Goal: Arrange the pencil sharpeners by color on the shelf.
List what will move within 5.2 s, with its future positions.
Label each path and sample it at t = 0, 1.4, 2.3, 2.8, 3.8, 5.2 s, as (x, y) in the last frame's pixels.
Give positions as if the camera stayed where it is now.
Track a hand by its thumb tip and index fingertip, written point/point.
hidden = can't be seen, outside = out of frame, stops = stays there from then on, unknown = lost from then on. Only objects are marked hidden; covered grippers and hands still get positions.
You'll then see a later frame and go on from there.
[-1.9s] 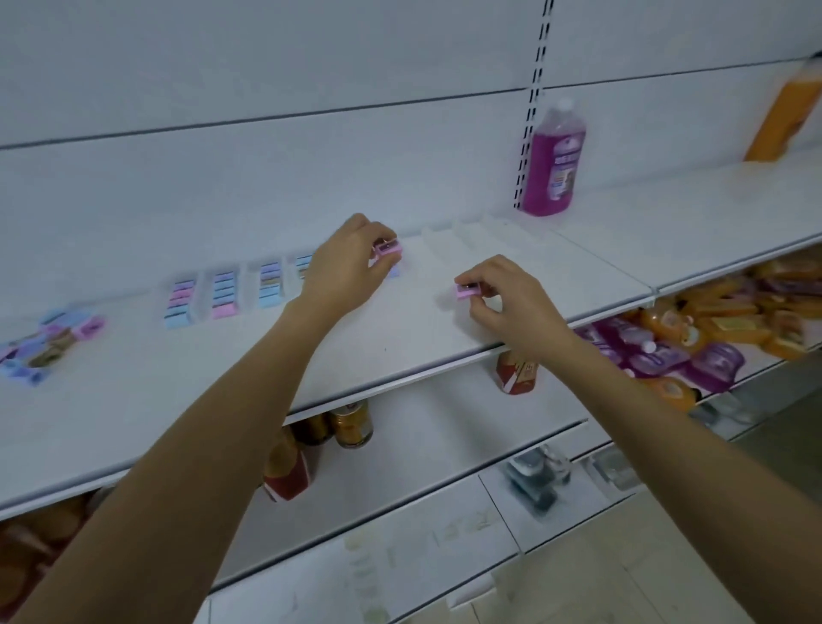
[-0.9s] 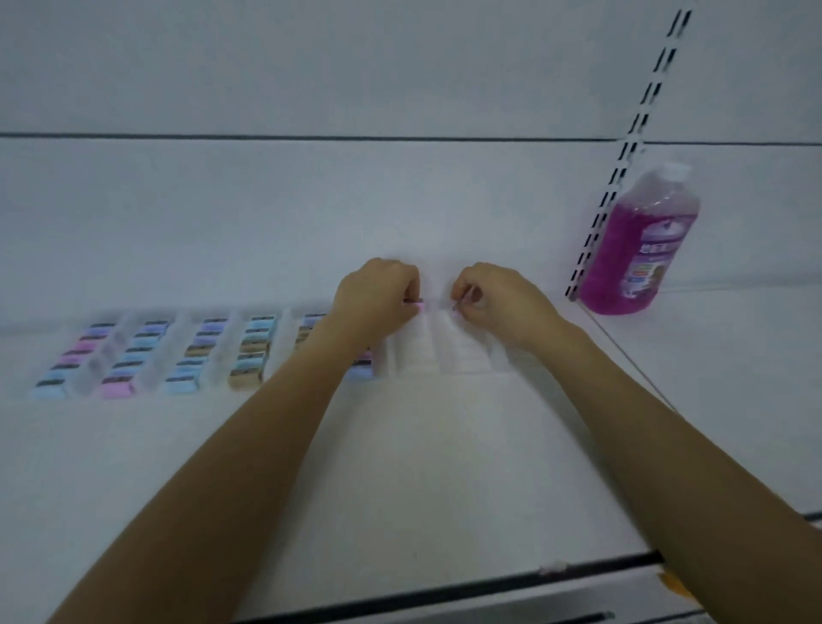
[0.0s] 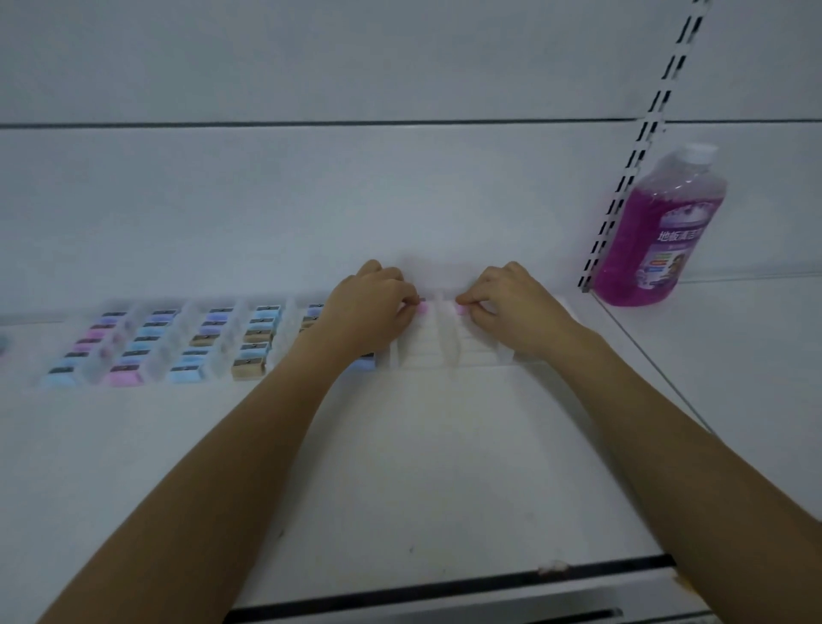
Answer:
left hand: (421, 295)/(416, 295) (242, 257)/(256, 237) unknown
right hand: (473, 305)/(474, 313) (371, 361)/(337, 349) outside outside outside outside

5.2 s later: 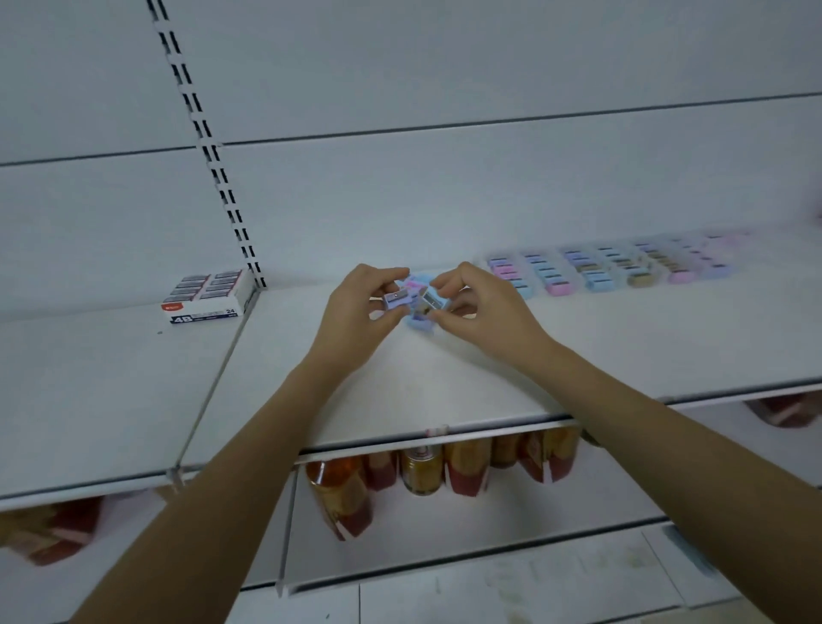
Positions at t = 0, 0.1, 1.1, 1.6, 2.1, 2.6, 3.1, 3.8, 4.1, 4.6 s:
purple pencil sharpener: (397, 299) (428, 296) (786, 270) (811, 201) (791, 208) (788, 234) (803, 231) stops
light blue pencil sharpener: (434, 300) (473, 304) outside outside outside outside stops
left hand: (410, 303)/(405, 271) (437, 301)/(439, 268) (793, 282)/(793, 259) (812, 212)/(821, 196) (797, 208)/(789, 200) (793, 231)/(778, 232) (810, 222)/(778, 229) (807, 221)/(780, 229) (809, 221)/(781, 228) (804, 207)/(775, 210)
right hand: (430, 312)/(447, 300) (462, 316)/(478, 303) (821, 315)/outside outside outside (820, 224)/(810, 226) outside/(799, 229) outside/(800, 228) outside/(798, 227) outside/(809, 211)

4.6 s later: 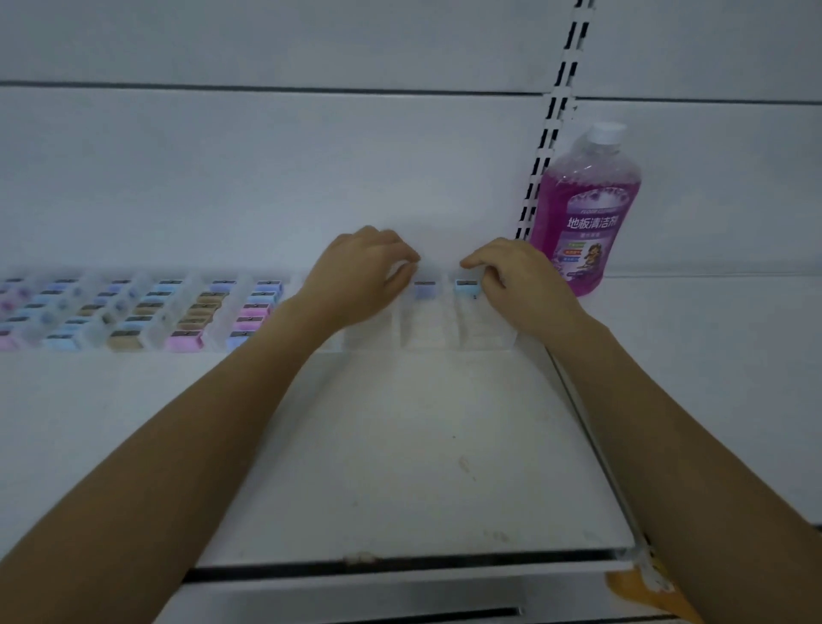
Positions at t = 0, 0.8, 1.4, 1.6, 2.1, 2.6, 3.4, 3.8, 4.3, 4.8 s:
pink pencil sharpener: outside outside outside outside outside outside outside outside outside (42, 341)
light blue pencil sharpener: outside outside outside outside outside outside outside outside outside (205, 466)
left hand: (413, 257)/(412, 254) outside outside outside outside outside outside outside outside (104, 325)/(144, 295)
right hand: (490, 269)/(463, 260) outside outside outside outside outside outside outside outside (178, 490)/(170, 457)

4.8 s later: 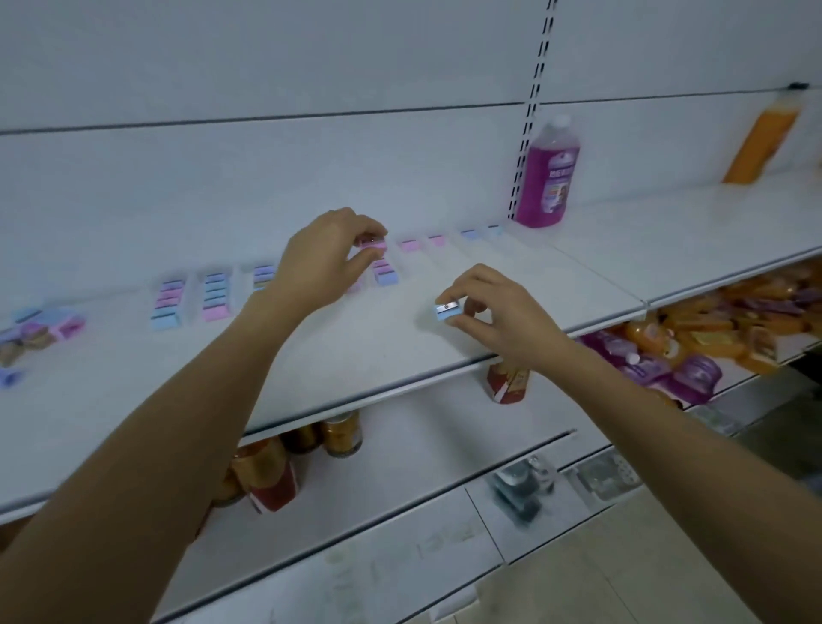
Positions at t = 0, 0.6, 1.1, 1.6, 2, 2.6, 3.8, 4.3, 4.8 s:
pink pencil sharpener: (374, 244) (398, 187) (421, 221) (425, 239) (432, 236) (434, 235) (403, 286) hidden hidden
light blue pencil sharpener: (450, 308) (438, 226) (440, 213) (435, 250) (436, 248) (436, 247) hidden hidden hidden
left hand: (375, 244)/(380, 229) (396, 191)/(396, 183) (414, 226)/(410, 224) (416, 242)/(412, 244) (422, 232)/(407, 244) (420, 235)/(412, 244) outside outside outside
right hand: (447, 318)/(435, 304) (439, 231)/(435, 222) (445, 211)/(437, 203) (443, 236)/(439, 237) (445, 235)/(435, 238) (446, 236)/(434, 237) (27, 438)/outside outside outside

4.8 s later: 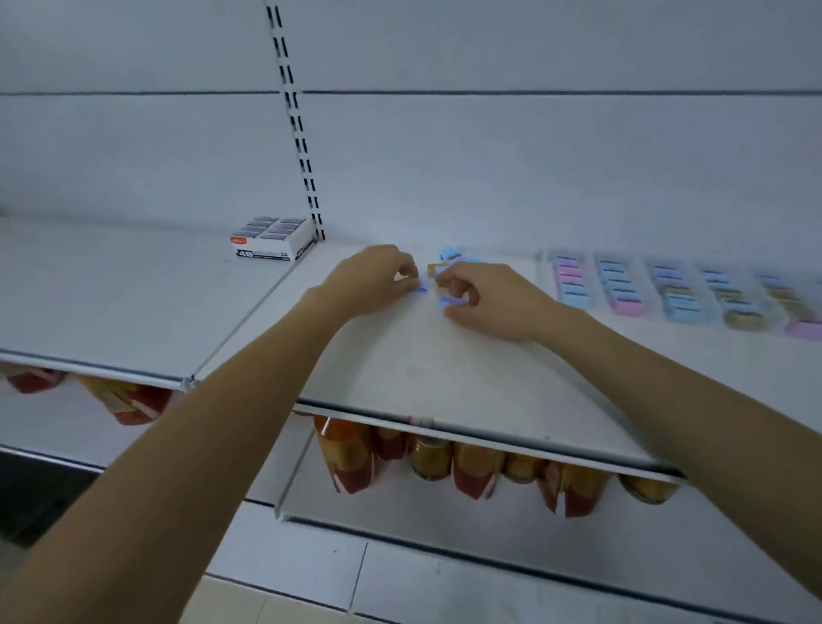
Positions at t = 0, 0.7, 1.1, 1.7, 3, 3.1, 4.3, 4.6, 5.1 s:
purple pencil sharpener: (419, 288) (410, 252) (413, 256) (499, 267) outside outside outside outside outside
purple pencil sharpener: (451, 300) (447, 266) (461, 268) (552, 307) outside outside outside outside outside
left hand: (420, 279)/(413, 274) (412, 264)/(419, 244) (423, 267)/(433, 237) (501, 278)/(518, 253) outside outside outside outside outside
right hand: (445, 303)/(437, 281) (446, 274)/(442, 260) (457, 275)/(445, 253) (525, 319)/(551, 298) outside outside outside outside outside

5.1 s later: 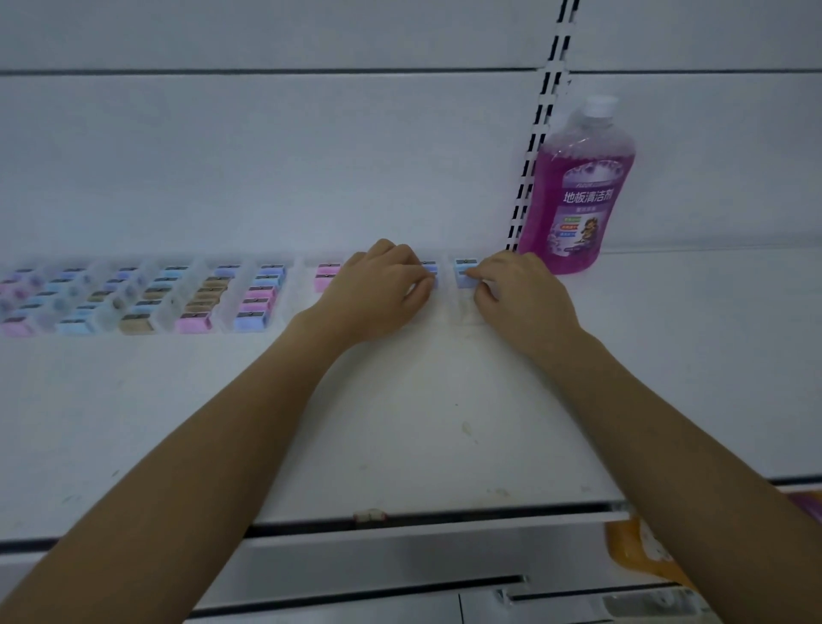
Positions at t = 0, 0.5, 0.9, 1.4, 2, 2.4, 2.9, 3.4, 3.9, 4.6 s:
purple pencil sharpener: (433, 279) (392, 286) stops
purple pencil sharpener: (466, 279) (444, 284) stops
left hand: (436, 275)/(427, 281) (379, 223)/(386, 202) outside/(12, 143) outside outside outside outside outside outside outside
right hand: (483, 276)/(467, 263) (444, 280)/(424, 276) (149, 358)/(119, 325) outside outside outside outside outside outside outside

